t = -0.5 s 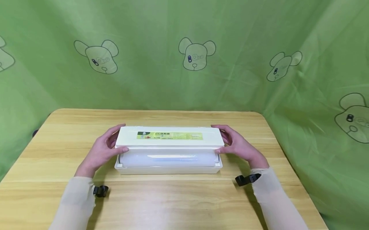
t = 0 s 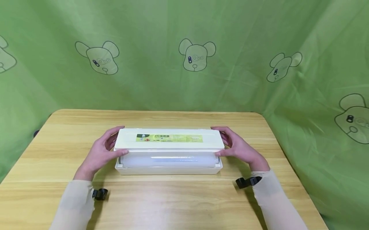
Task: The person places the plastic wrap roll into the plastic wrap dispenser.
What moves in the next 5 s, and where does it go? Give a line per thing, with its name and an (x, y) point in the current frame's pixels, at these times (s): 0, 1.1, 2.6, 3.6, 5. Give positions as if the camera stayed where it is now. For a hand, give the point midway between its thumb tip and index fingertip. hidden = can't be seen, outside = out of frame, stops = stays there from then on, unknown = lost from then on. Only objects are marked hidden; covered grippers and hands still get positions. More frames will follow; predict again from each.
left hand: (135, 139) (134, 145) (135, 151) (134, 154) (134, 155)
right hand: (223, 141) (223, 146) (222, 152) (222, 156) (222, 156)

